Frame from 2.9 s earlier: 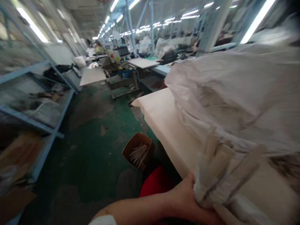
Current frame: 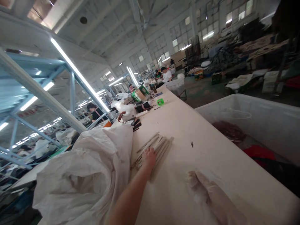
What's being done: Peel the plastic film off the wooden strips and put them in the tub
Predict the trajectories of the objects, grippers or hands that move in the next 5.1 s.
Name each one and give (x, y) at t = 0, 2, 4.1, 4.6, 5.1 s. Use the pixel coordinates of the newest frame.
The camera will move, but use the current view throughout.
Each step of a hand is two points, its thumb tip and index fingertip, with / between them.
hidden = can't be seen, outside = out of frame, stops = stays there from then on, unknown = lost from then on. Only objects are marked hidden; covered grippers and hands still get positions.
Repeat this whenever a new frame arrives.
bunch of clear plastic film sleeves: (195, 186) (218, 212) outside outside outside
flat wooden strip: hidden (177, 221) outside outside outside
flat wooden strip: hidden hidden hidden (163, 170) (164, 184)
left hand: (155, 154)/(154, 150) (167, 222)/(166, 215) outside (162, 177)/(164, 175) (160, 197)/(164, 191)
right hand: (195, 173)/(192, 173) (200, 185)/(205, 195) outside outside outside

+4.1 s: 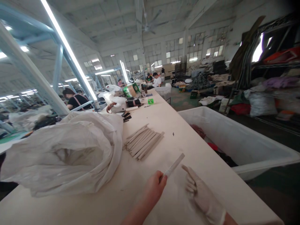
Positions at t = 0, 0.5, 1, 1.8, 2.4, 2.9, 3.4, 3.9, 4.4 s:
bunch of clear plastic film sleeves: (190, 189) (193, 182) (192, 184) (179, 186) (186, 185) (182, 189) (174, 199) (194, 190) (196, 190)
flat wooden strip: hidden (152, 148) (154, 154) (157, 178) (171, 189) (171, 186) (183, 182) (173, 167) (162, 163)
left hand: (165, 176)/(165, 182) (151, 152)/(152, 152) (150, 162)/(153, 160) (169, 187)/(165, 184) (159, 200)/(165, 213) (162, 201)/(160, 213) (164, 194)/(161, 204) (165, 173)/(163, 181) (144, 165)/(146, 162)
right hand: (186, 170)/(182, 169) (193, 166)/(187, 167) (190, 165)/(184, 172) (173, 177)/(170, 181) (182, 168)/(181, 174) (170, 182)/(168, 190) (173, 181)/(168, 185) (188, 174)/(187, 177) (198, 171)/(186, 177)

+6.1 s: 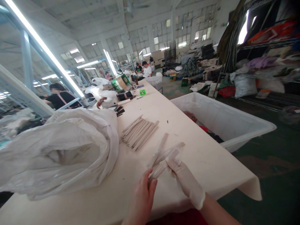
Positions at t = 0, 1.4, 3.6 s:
bunch of clear plastic film sleeves: (174, 169) (179, 156) (193, 147)
flat wooden strip: (163, 165) (164, 149) (164, 149)
left hand: (152, 179)/(152, 171) (172, 166)/(174, 168) (142, 140)/(142, 143)
right hand: (164, 163)/(160, 170) (183, 152)/(176, 156) (187, 143)/(188, 149)

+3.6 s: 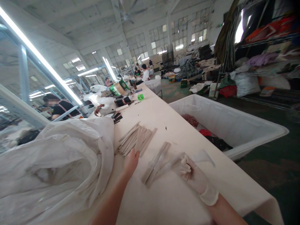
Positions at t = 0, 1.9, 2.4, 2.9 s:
bunch of clear plastic film sleeves: (193, 162) (167, 211) (174, 191) (179, 178)
flat wooden strip: (140, 141) (165, 188) hidden hidden
pair of flat wooden strips: (142, 142) (150, 171) (157, 171) (150, 152)
left hand: (138, 152)/(138, 155) (149, 203)/(147, 206) (157, 201)/(156, 203) (145, 164)/(145, 165)
right hand: (186, 158)/(187, 163) (162, 191)/(159, 207) unknown

